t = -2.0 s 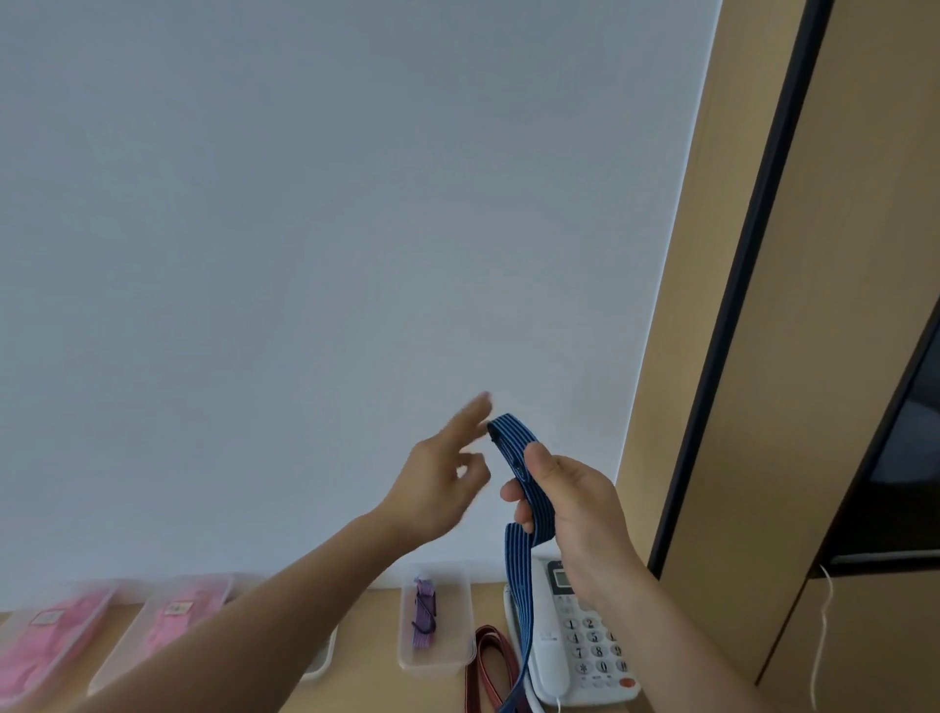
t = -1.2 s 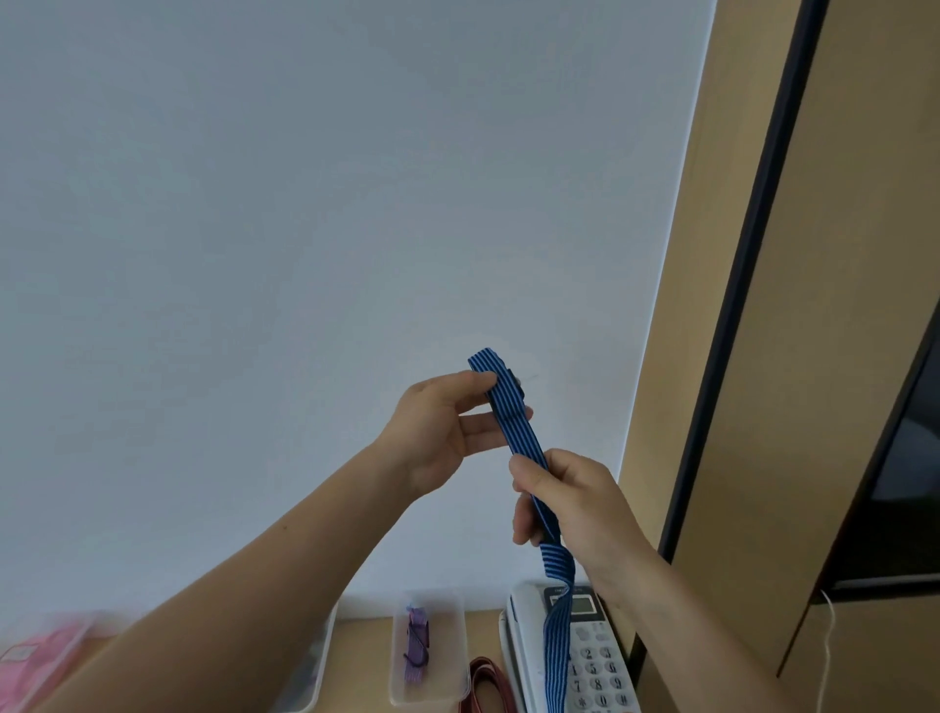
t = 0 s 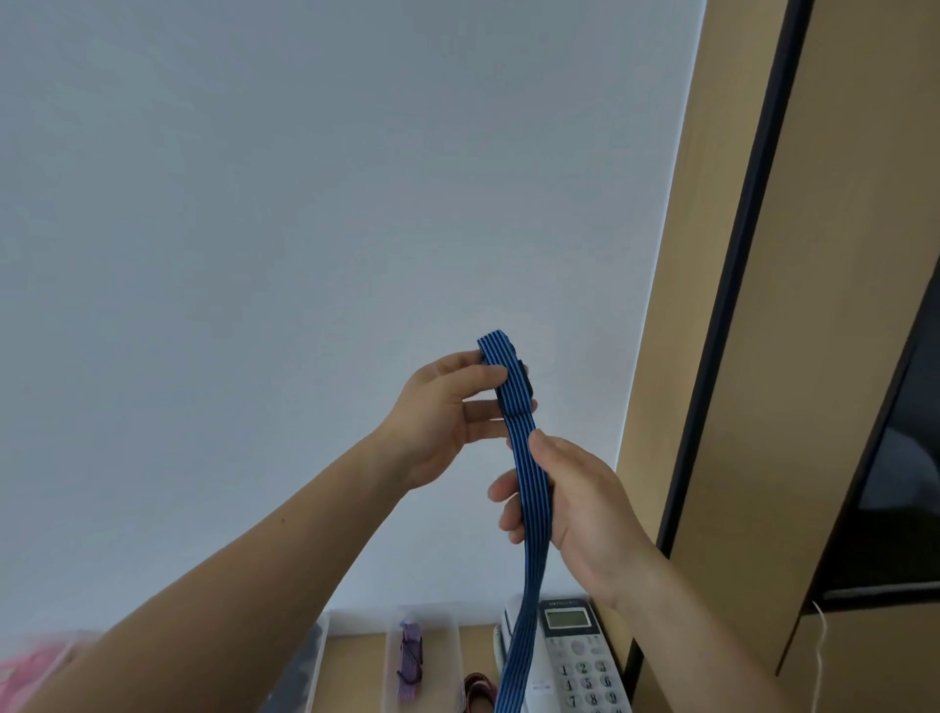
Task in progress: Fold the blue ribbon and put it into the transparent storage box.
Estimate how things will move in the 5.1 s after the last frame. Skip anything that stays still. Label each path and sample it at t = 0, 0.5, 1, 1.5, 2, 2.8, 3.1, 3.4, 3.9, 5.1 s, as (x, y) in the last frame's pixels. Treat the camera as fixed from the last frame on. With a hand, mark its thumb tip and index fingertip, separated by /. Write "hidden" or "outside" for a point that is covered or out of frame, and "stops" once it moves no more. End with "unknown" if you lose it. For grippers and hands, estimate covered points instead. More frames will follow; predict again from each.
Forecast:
blue striped ribbon with hooks: (530, 478) (537, 507) (537, 528) (520, 530) (509, 534) (524, 562) (521, 549) (501, 530) (510, 540) (500, 532)
left hand: (500, 374)/(515, 369) (512, 442)/(511, 405) (497, 484)/(522, 461) (499, 497)/(523, 526) (505, 514)/(498, 493) (472, 523)/(507, 497) (483, 504)/(507, 513) (502, 511)/(512, 523) (492, 527)/(482, 488) (500, 514)/(500, 511)
right hand: (525, 436)/(505, 454) (533, 448)/(511, 491) (538, 464)/(506, 512) (521, 518)/(510, 540) (517, 531)/(514, 576) (517, 506)/(494, 549) (520, 509)/(504, 542) (510, 523)/(499, 554) (527, 505)/(501, 561) (516, 529)/(502, 569)

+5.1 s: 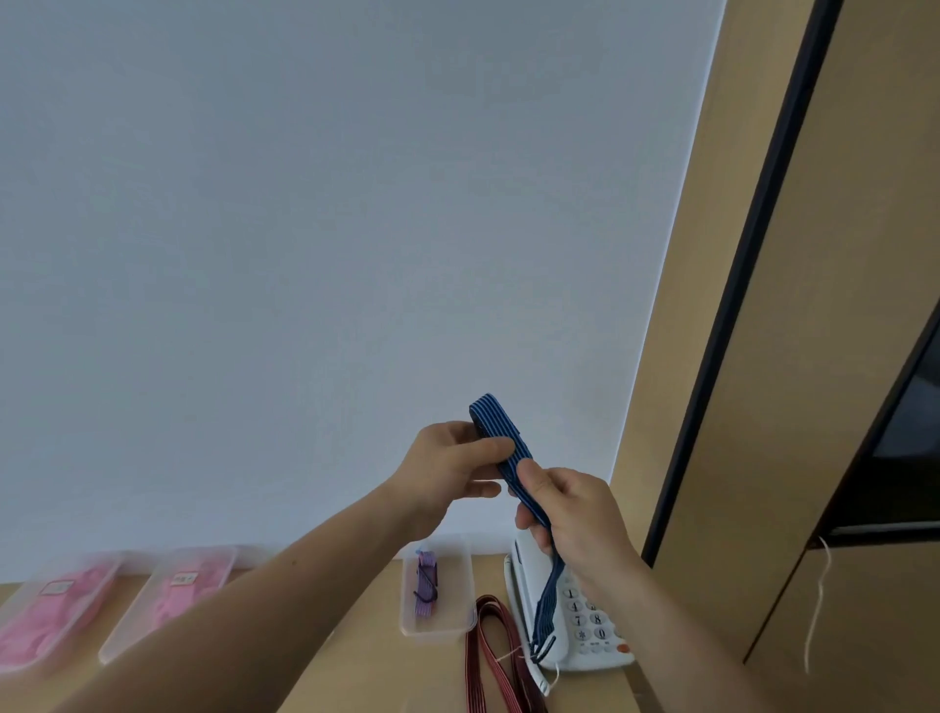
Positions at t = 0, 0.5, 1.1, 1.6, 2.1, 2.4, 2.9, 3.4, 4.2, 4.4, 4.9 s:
blue striped ribbon with hooks: (508, 463) (502, 462) (524, 483) (504, 461) (501, 453) (487, 442) (504, 448) (520, 474) (510, 477) (515, 493) (462, 503)
left hand: (508, 446)/(509, 444) (499, 442)/(491, 418) (476, 456)/(510, 425) (506, 428)/(516, 466) (496, 430)/(496, 424) (493, 445)/(481, 416) (504, 460)/(495, 409) (470, 472)/(513, 436) (505, 462)/(507, 470) (508, 471)/(500, 478) (452, 464)/(457, 481)
right hand: (524, 460)/(510, 497) (517, 458)/(510, 498) (521, 434)/(497, 488) (510, 444)/(492, 469) (499, 468)/(494, 480) (498, 504)/(492, 499) (514, 477)/(501, 474) (526, 442)/(492, 467) (513, 487)/(521, 469) (528, 483)/(530, 482) (473, 495)/(478, 493)

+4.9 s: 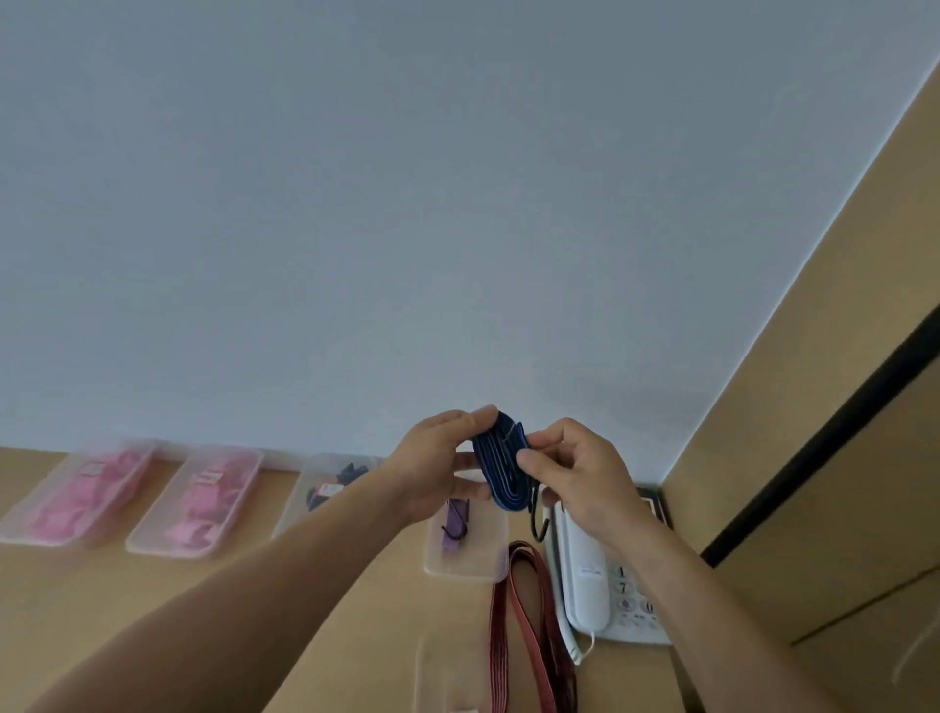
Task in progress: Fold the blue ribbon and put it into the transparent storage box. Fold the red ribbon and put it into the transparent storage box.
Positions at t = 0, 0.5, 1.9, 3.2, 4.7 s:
blue striped ribbon with hooks: (504, 465) (479, 487) (473, 505) (484, 531) (484, 531)
red striped ribbon with hooks: (530, 647) (530, 647) (530, 647) (538, 671) (606, 563)
left hand: (497, 412)/(501, 433) (452, 471)/(458, 460) (461, 523)/(477, 486) (506, 673)/(522, 635) (610, 359)/(607, 383)
right hand: (519, 454)/(526, 453) (486, 479)/(496, 474) (480, 532)/(481, 508) (563, 708)/(561, 708) (611, 433)/(612, 428)

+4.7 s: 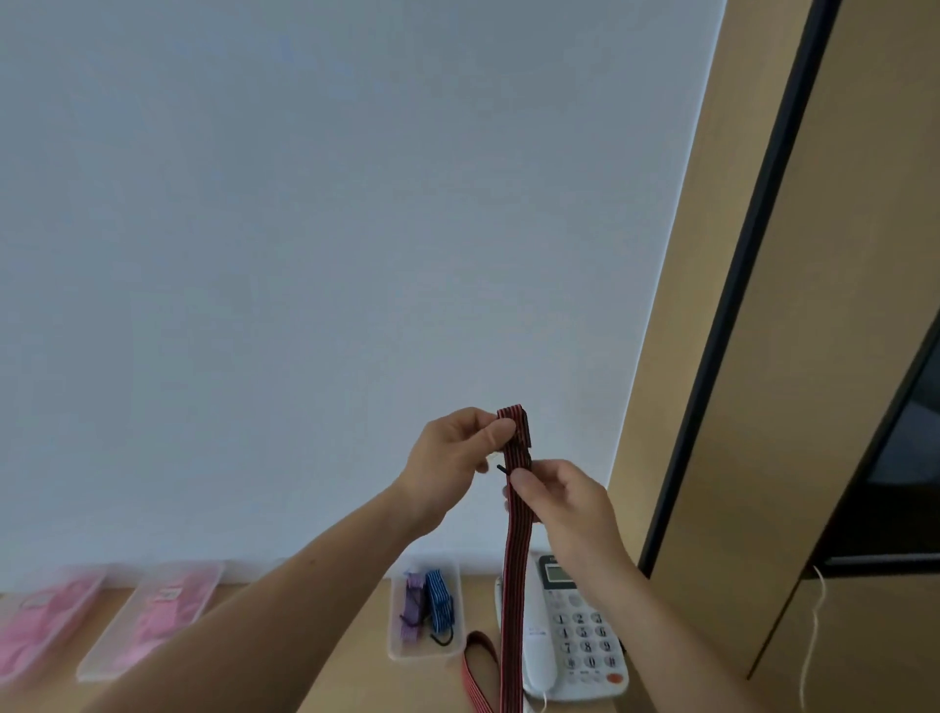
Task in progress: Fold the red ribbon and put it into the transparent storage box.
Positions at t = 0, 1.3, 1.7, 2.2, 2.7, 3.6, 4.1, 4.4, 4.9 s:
red striped ribbon with hooks: (515, 559) (512, 571) (529, 556) (531, 551) (535, 553) (503, 474) (510, 499) (523, 513) (525, 499)
left hand: (506, 424)/(506, 440) (497, 448)/(507, 451) (505, 450)/(507, 453) (490, 437)/(490, 439) (494, 479)/(498, 476) (494, 455)/(504, 464) (500, 450)/(496, 433) (496, 464)/(499, 451) (492, 461)/(493, 427)
right hand: (514, 474)/(516, 473) (508, 491)/(504, 516) (517, 475)/(504, 516) (517, 481)/(498, 512) (524, 467)/(493, 516) (499, 477)/(496, 506) (513, 474)/(495, 508) (526, 457)/(497, 501) (532, 460)/(506, 495)

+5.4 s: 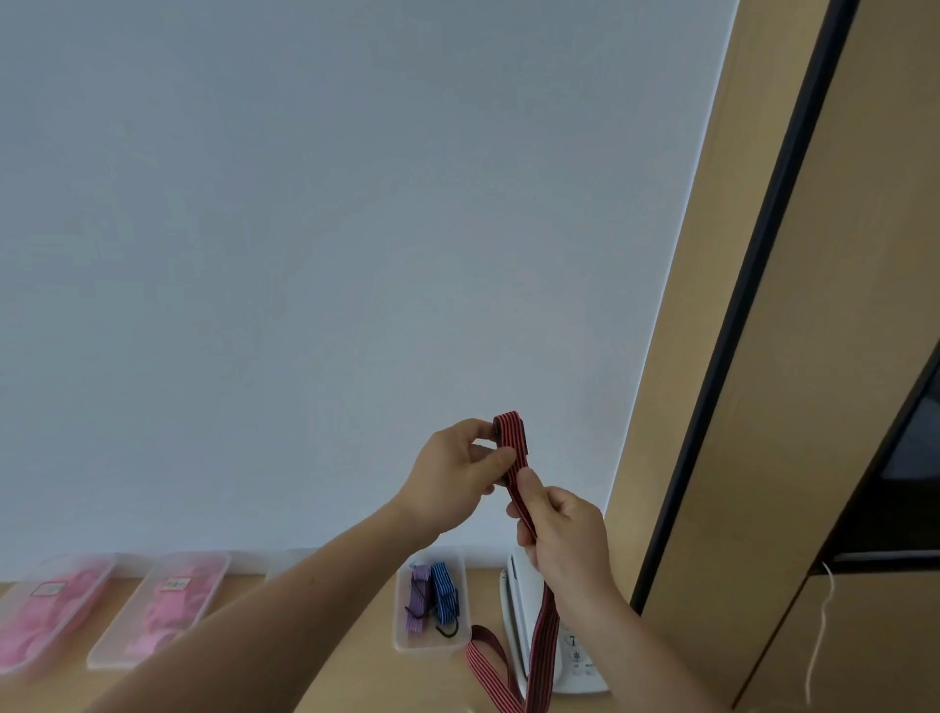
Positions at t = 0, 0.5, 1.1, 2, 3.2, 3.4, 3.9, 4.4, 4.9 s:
red striped ribbon with hooks: (520, 497) (535, 513) (524, 504) (544, 514) (540, 516) (540, 518) (525, 503) (530, 494) (541, 522)
left hand: (505, 448)/(507, 439) (485, 471)/(514, 461) (504, 449)/(521, 472) (511, 468)/(530, 463) (516, 471)/(525, 439) (493, 491)/(531, 459) (521, 457)/(538, 478) (523, 467)/(526, 440) (505, 486)/(531, 465)
right hand: (523, 469)/(508, 516) (546, 446)/(498, 499) (525, 469)/(508, 510) (552, 449)/(506, 502) (550, 462)/(510, 515) (551, 464)/(507, 517) (533, 483)/(516, 528) (541, 482)/(520, 525) (548, 477)/(513, 524)

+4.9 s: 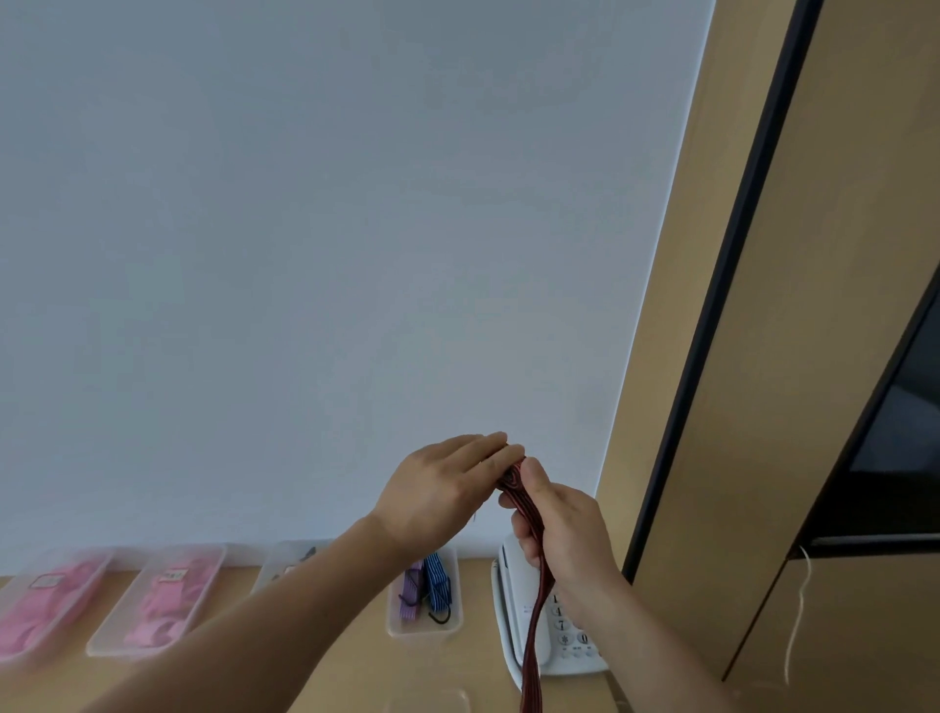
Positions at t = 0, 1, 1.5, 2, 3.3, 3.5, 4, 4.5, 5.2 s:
red striped ribbon with hooks: (524, 503) (515, 494) (531, 498) (508, 485) (524, 482) (511, 474) (521, 481) (516, 491) (503, 470)
left hand: (491, 471)/(515, 450) (502, 460)/(495, 424) (500, 479)/(516, 444) (492, 438)/(510, 467) (486, 468)/(485, 442) (507, 448)/(523, 478) (510, 464)/(503, 416) (487, 480)/(506, 439) (505, 448)/(501, 432)
right hand: (530, 459)/(499, 505) (526, 466)/(500, 514) (543, 450)/(504, 509) (517, 467)/(498, 509) (530, 465)/(509, 505) (515, 482)/(509, 524) (536, 457)/(501, 508) (531, 459)/(493, 512) (512, 487)/(502, 520)

